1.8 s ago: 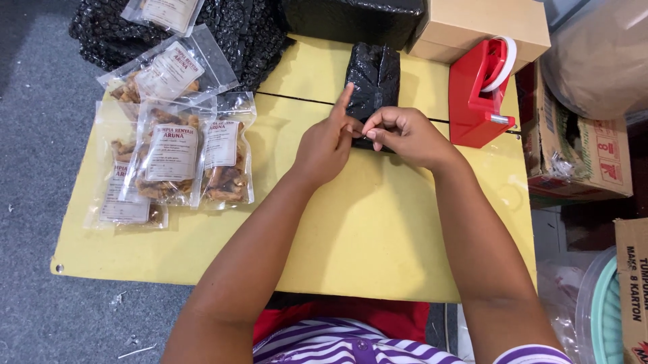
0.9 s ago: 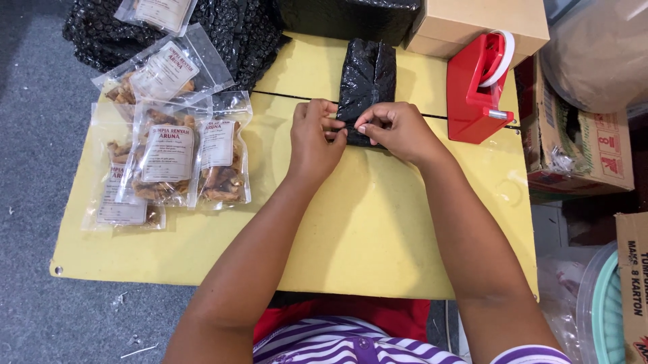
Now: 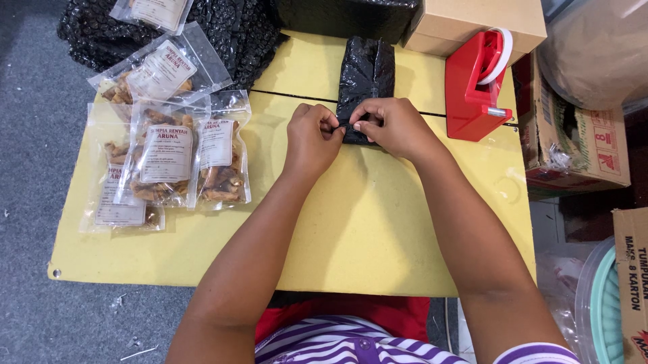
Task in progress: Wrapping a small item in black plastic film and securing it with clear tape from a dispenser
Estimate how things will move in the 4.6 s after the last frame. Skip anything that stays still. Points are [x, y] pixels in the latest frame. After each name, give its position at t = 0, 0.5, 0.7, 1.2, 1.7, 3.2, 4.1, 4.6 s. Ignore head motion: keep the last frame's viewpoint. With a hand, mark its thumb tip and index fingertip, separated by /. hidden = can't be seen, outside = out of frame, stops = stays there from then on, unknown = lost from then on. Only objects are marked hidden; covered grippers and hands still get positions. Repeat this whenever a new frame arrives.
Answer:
strip of clear tape: [349, 125] [350, 123] [352, 121] [349, 125] [348, 124] [353, 123] [366, 129] [368, 129]
left hand: [340, 130]/[332, 126] [340, 130]/[330, 123] [340, 130]/[330, 123] [340, 129]/[329, 123] [338, 128]/[333, 122] [337, 129]/[344, 126] stops
right hand: [360, 127]/[352, 123] [364, 124]/[355, 118] [366, 117]/[358, 111] [357, 127]/[350, 122] [357, 126]/[349, 118] [360, 124]/[351, 117] [385, 110]/[383, 111] [421, 85]/[428, 95]

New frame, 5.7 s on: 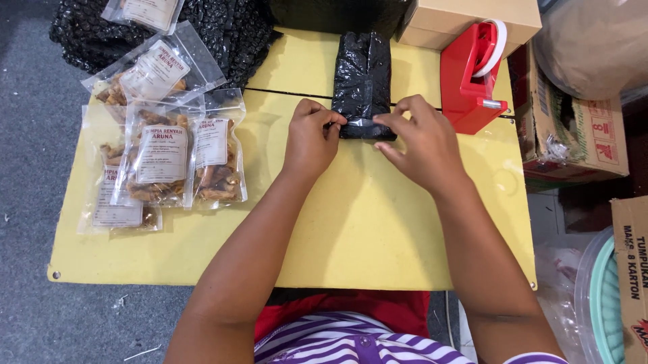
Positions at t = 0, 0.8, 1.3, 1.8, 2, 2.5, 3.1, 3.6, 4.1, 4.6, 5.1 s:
strip of clear tape: [361, 122] [367, 123] [366, 122] [359, 122] [361, 120] [348, 109] [322, 115] [350, 119] [349, 119] [345, 118] [343, 113]
left hand: [332, 126]/[341, 122] [332, 126]/[340, 123] [332, 126]/[341, 123] [332, 126]/[339, 122] [331, 126]/[340, 122] [334, 125]/[322, 112] [334, 126]/[324, 110] [336, 125]/[333, 120] [334, 129]/[335, 120] [331, 127]/[325, 114] [333, 127]/[328, 114]
right hand: [383, 141]/[381, 121] [405, 122]/[406, 106] [406, 103]/[403, 96] [385, 118]/[388, 121] [386, 121]/[387, 122] [362, 110]/[365, 116] [346, 106]/[349, 115] [360, 118]/[361, 122] [363, 120]/[363, 122] [366, 123]/[364, 124] [356, 116]/[363, 118]

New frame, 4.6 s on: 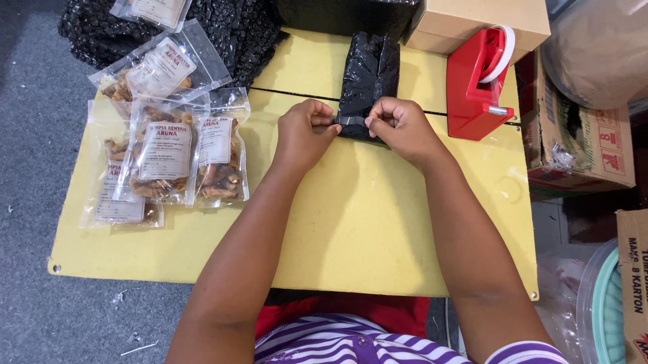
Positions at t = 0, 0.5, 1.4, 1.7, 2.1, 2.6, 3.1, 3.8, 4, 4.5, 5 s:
left hand: [336, 129]/[330, 115] [337, 129]/[333, 116] [338, 124]/[331, 111] [339, 125]/[334, 121] [333, 126]/[335, 123] [343, 115]/[339, 113] [335, 122]/[334, 119] stops
right hand: [371, 126]/[369, 127] [361, 119]/[368, 120] [360, 121]/[370, 122] [359, 122]/[369, 122] [360, 122]/[366, 124] [363, 123]/[367, 123] [365, 123]/[369, 124] [352, 119]/[359, 122] stops

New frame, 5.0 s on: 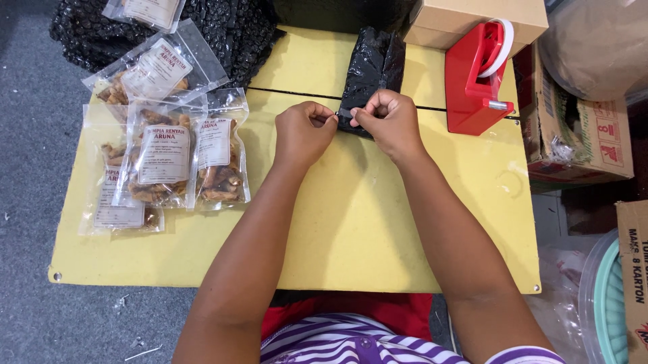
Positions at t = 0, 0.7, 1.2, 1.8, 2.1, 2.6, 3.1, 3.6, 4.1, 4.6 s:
strip of clear tape: [345, 113] [345, 112] [341, 113] [340, 116] [341, 113] [348, 113] [351, 113] [362, 111] [367, 112] [362, 118]
left hand: [333, 121]/[332, 118] [332, 121]/[330, 117] [332, 120]/[328, 117] [332, 120]/[328, 117] [333, 115]/[326, 114] [336, 115]/[329, 116] [337, 115]/[336, 114] [351, 112]/[342, 115] [369, 95]/[349, 101] [356, 112]/[352, 104]
right hand: [355, 114]/[360, 117] [353, 111]/[361, 116] [350, 114]/[359, 118] [350, 117]/[360, 122] [351, 117]/[362, 123] [357, 115]/[364, 120] [363, 114]/[370, 121] [370, 110]/[374, 118] [375, 109]/[379, 117] [375, 119]/[379, 124]

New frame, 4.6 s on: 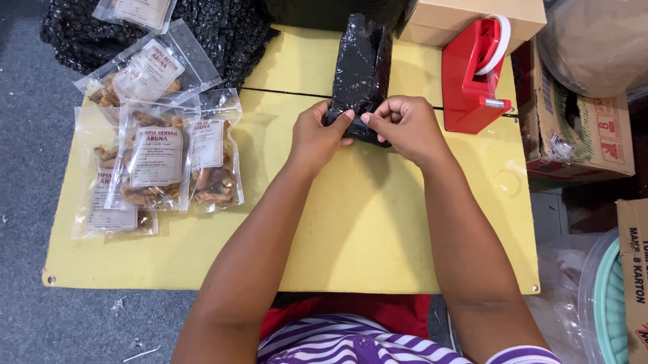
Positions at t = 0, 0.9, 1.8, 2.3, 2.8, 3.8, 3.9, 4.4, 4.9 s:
small black plastic-wrapped package: [361, 79] [350, 82] [348, 80] [348, 81] [347, 82] [345, 83] [345, 82] [346, 75] [338, 62]
strip of clear tape: [355, 118] [354, 113] [350, 110] [351, 115] [350, 117] [359, 116] [361, 116] [363, 117] [367, 104]
left hand: [350, 112]/[346, 105] [361, 129]/[318, 84] [349, 122]/[329, 76] [352, 121]/[329, 78] [347, 123]/[330, 84] [349, 116]/[327, 88] [348, 118]/[327, 88] [343, 121]/[327, 83] [337, 106]/[315, 67]
right hand: [369, 120]/[373, 125] [375, 101]/[378, 112] [375, 110]/[376, 113] [376, 119]/[379, 120] [378, 123]/[378, 123] [376, 121]/[380, 123] [376, 121]/[379, 123] [382, 119]/[386, 102] [391, 99]/[397, 90]

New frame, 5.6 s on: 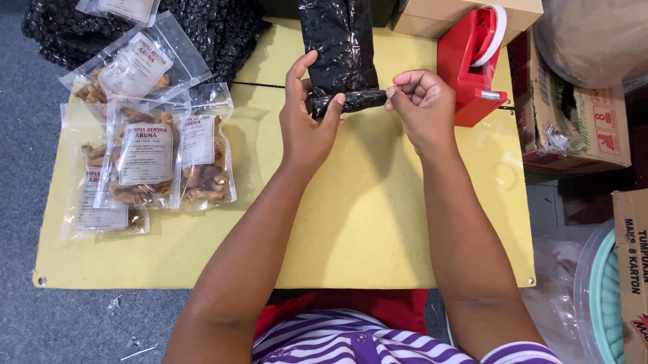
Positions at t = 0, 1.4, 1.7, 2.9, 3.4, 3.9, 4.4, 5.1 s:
small black plastic-wrapped package: [340, 55] [349, 53] [356, 53] [355, 47] [370, 64] [385, 57] [393, 83] [356, 86]
strip of clear tape: [368, 96] [367, 99] [362, 100] [355, 102] [364, 122] hidden hidden hidden
left hand: [340, 96]/[313, 56] [339, 96]/[313, 48] [347, 98]/[305, 45] [316, 74]/[341, 80] [342, 96]/[349, 90] [384, 134]/[364, 68] [369, 113]/[371, 83] [349, 109]/[356, 91]
right hand: [391, 89]/[397, 82] [409, 79]/[385, 85] [389, 87]/[385, 95] [385, 89]/[383, 95] [393, 77]/[387, 78] [387, 91]/[394, 75] [417, 73]/[411, 68] [360, 104]/[367, 67]

